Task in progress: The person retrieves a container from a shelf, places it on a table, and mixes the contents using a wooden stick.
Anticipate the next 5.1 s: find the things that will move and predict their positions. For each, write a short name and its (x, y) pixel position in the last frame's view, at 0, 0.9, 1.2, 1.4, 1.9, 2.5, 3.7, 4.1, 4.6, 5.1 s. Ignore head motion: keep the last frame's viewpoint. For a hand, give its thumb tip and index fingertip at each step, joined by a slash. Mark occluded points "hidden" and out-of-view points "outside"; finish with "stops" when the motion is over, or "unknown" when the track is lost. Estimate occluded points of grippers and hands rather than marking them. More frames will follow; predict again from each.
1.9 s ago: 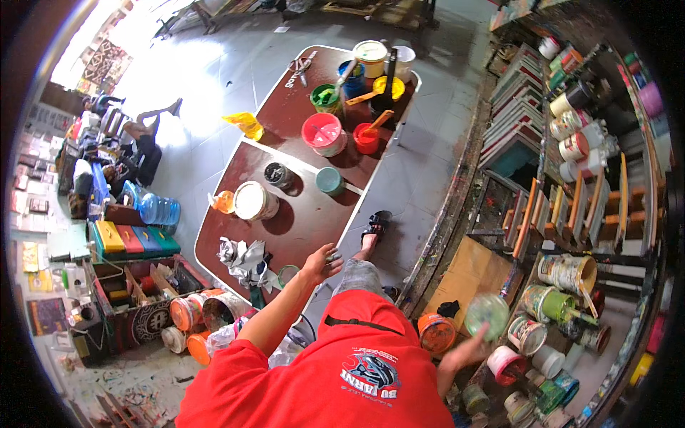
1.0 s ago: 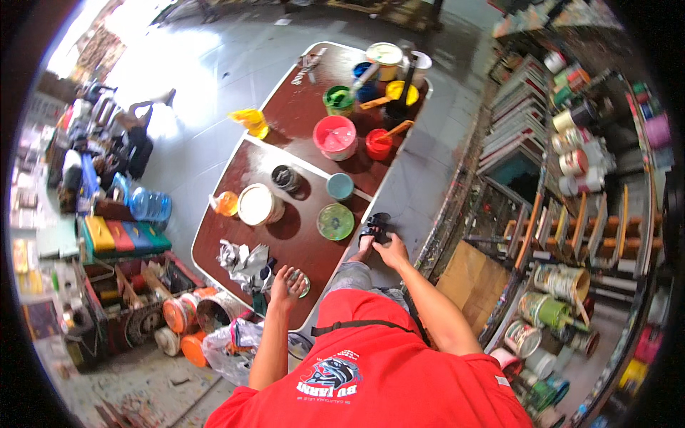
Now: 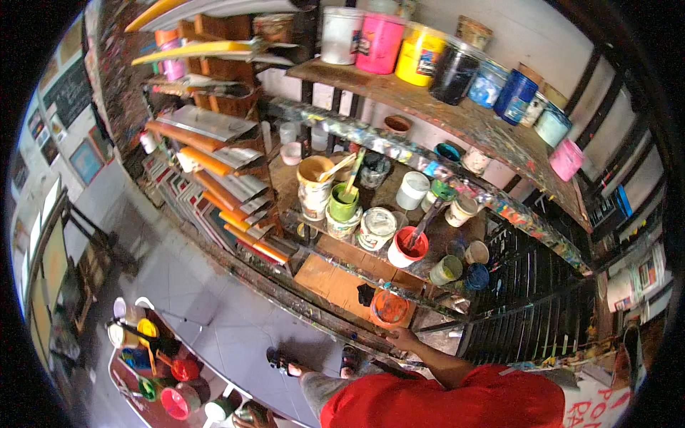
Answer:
tall jar of black ink: (455, 73) (455, 73) (458, 73) (468, 81) (556, 130) (545, 129) stops
tub of light blue paint: hidden hidden hidden (476, 48) (476, 48) (463, 60) (347, 280) (326, 281) (314, 283) (333, 278)
translucent gray round lid: hidden hidden hidden hidden (471, 67) (461, 67) (355, 272) (349, 278) (424, 286) (444, 294)
left hand: (273, 414)/(251, 413) (282, 298)/(275, 282) (283, 302)/(275, 285) (272, 301)/(264, 284) (289, 309)/(282, 293) (255, 332)/(236, 319) (312, 246)/(349, 252) (304, 261)/(326, 256) (303, 246)/(334, 257) (319, 242)/(346, 251)
right hand: (385, 340)/(392, 330) (461, 87)/(509, 96) (439, 77)/(479, 80) (451, 81)/(491, 91) (535, 125)/(572, 149) (440, 74)/(482, 92) (331, 312)/(403, 250) (322, 293)/(352, 255) (468, 287)/(437, 262) (480, 294)/(461, 274)

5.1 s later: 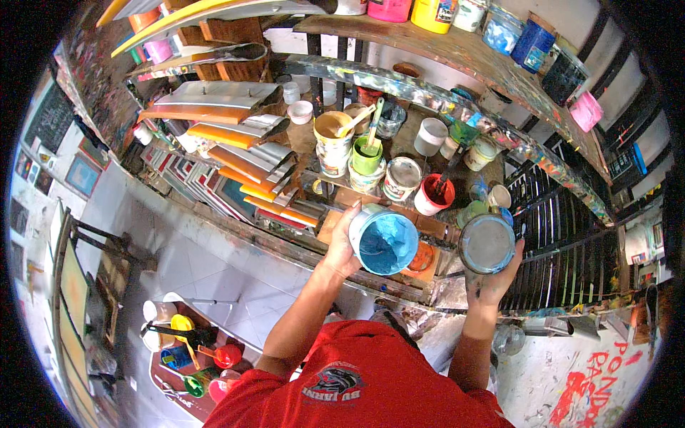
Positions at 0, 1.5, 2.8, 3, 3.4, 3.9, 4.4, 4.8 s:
tub of light blue paint: (384, 241) (376, 243) (363, 263) (342, 265) (323, 266) (329, 269) (337, 271) (326, 274)
translucent gray round lid: (487, 244) (405, 247) (504, 221) (547, 155) (481, 50) stops
pink-stained wooden mixing stick: (610, 152) (610, 152) (610, 152) (610, 152) (610, 152) (610, 152) (599, 140) (603, 142)
left hand: (355, 201)/(384, 207) (353, 213)/(379, 217) (342, 240)/(364, 244) (328, 250)/(348, 252) (307, 252)/(333, 253) (313, 256)/(339, 258) (337, 268)/(349, 262) (328, 279)/(338, 266)
right hand: (519, 242)/(499, 222) (386, 270)/(417, 215) (500, 241)/(548, 219) (540, 152)/(588, 154) (472, 44)/(521, 45) (458, 37)/(496, 22) (594, 145)/(603, 152) (607, 154)/(611, 156)

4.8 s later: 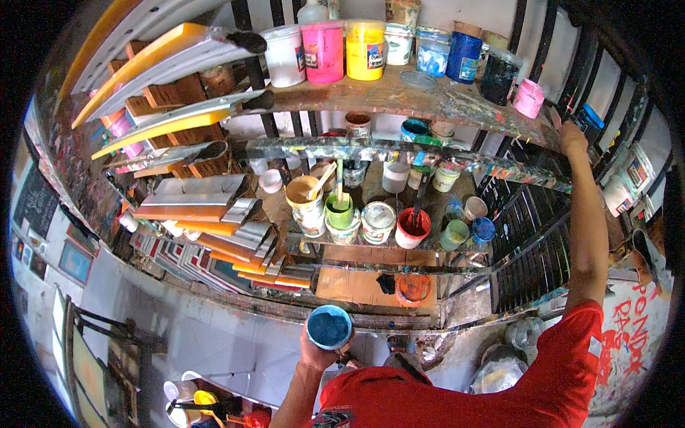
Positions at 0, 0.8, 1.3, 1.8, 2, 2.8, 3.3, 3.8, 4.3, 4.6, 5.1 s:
tub of light blue paint: (329, 327) (310, 343) (313, 351) (321, 372) (331, 392) outside outside outside outside stops
pink-stained wooden mixing stick: (555, 119) (406, 267) (362, 264) (326, 344) (321, 377) outside (283, 412) (294, 357) (282, 360) (285, 367) (329, 332)
left hand: (331, 331)/(338, 318) (280, 331)/(300, 327) (269, 348)/(296, 323) (321, 398)/(319, 376) (346, 401)/(335, 402) outside outside outside outside outside outside
right hand: (562, 129)/(567, 128) (426, 295)/(415, 311) (386, 287)/(377, 286) (358, 372)/(338, 345) (358, 395)/(332, 373) outside/(314, 426) (331, 411)/(302, 397) (326, 369)/(315, 349) (320, 369)/(308, 349) (319, 371)/(305, 354) (353, 325)/(344, 325)

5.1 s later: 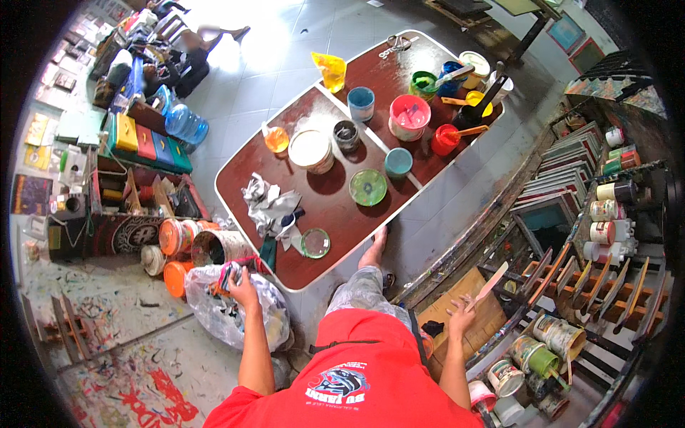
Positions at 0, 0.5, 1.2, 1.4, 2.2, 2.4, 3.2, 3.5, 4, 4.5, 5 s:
pink-stained wooden mixing stick: (486, 288) (457, 305) (445, 301) (427, 315) (368, 355) (370, 345) (318, 179) (293, 191) (296, 112) (274, 178) (273, 184)
left hand: (241, 267)/(233, 266) (257, 308)/(250, 306) (289, 228)/(290, 215) (288, 220)/(289, 217) (253, 207)/(254, 196) (225, 216)/(225, 208) (185, 203)/(186, 200) (167, 180)/(168, 179) (178, 128)/(180, 124) (220, 97)/(225, 95) (274, 89)/(284, 84)
right hand: (462, 302)/(466, 293) (446, 314)/(442, 309) (429, 313)/(428, 308) (402, 325)/(403, 320) (348, 355)/(353, 354) (358, 343)/(360, 343) (295, 182)/(299, 189) (268, 193)/(270, 202) (288, 140)/(293, 140) (254, 190)/(259, 196) (256, 177)/(256, 188)

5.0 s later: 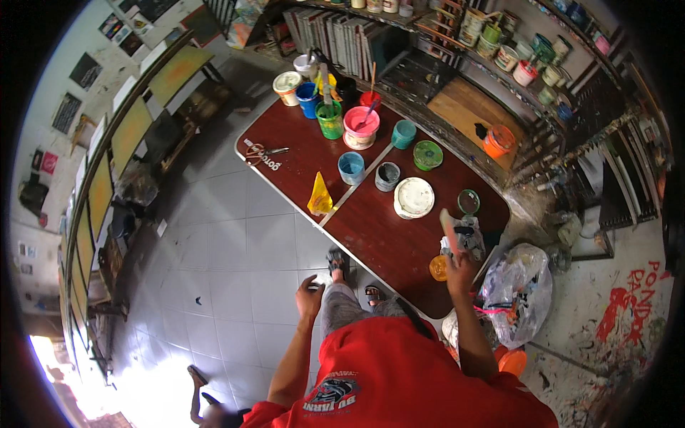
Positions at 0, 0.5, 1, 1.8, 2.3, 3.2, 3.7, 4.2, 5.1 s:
pink-stained wooden mixing stick: (451, 235) (389, 209) (485, 227) (494, 242) (492, 239) (406, 192) (433, 178) (417, 178) (413, 197)
white bucket of gray paint: (413, 199) (413, 199) (413, 199) (413, 199) (413, 200) (354, 205) (342, 207) (332, 209) (324, 221)
white round bucket lid: (414, 196) (419, 198) (451, 207) (458, 225) stops
left hand: (324, 284)/(314, 275) (344, 246)/(343, 236) (350, 240)/(351, 231) (380, 216)/(372, 197) (411, 227)/(399, 194) (362, 238)/(332, 204) (355, 239)/(325, 207) (326, 227)/(327, 219) (332, 249)/(319, 230)
right hand: (446, 257)/(456, 254) (412, 222)/(417, 216) (457, 225)/(459, 228) (475, 244)/(479, 252) (481, 269)/(485, 266) (422, 209)/(427, 211) (402, 200)/(418, 196) (375, 188)/(402, 182) (380, 199)/(404, 197)

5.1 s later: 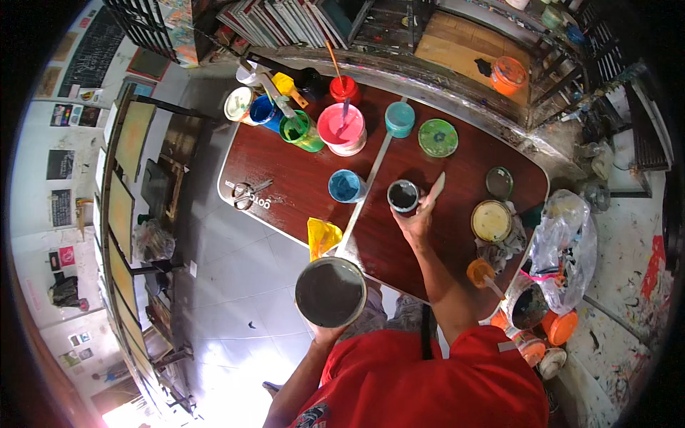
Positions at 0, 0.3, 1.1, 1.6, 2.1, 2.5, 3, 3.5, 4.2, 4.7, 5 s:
pink-stained wooden mixing stick: (431, 195) (465, 238) (439, 215) (447, 229) (430, 233) (446, 235) (450, 231) (438, 223) (439, 235) (450, 249) (447, 227)
white bucket of gray paint: (330, 292) (351, 279) (392, 221) (409, 213) (415, 208) (409, 202) (403, 195) stops
small cup of black paint: (404, 196) (426, 218) stops
left hand: (349, 306)/(332, 277) (369, 294)/(335, 262) (379, 241)/(384, 185) (382, 222)/(413, 180) (392, 217)/(425, 179) (390, 210)/(420, 178) (382, 205)/(411, 172) (384, 206)/(411, 172) (384, 207)/(414, 176) (382, 205)/(410, 175) (385, 207)/(407, 168)
right hand: (393, 207)/(421, 198) (434, 249)/(456, 236) (468, 240)/(473, 228) (472, 242)/(473, 248) (449, 249)/(442, 260) (464, 249)/(459, 256) (469, 244)/(468, 251) (460, 233)/(462, 238) (455, 259)/(456, 245) (469, 276)/(468, 258) (470, 258)/(467, 235)

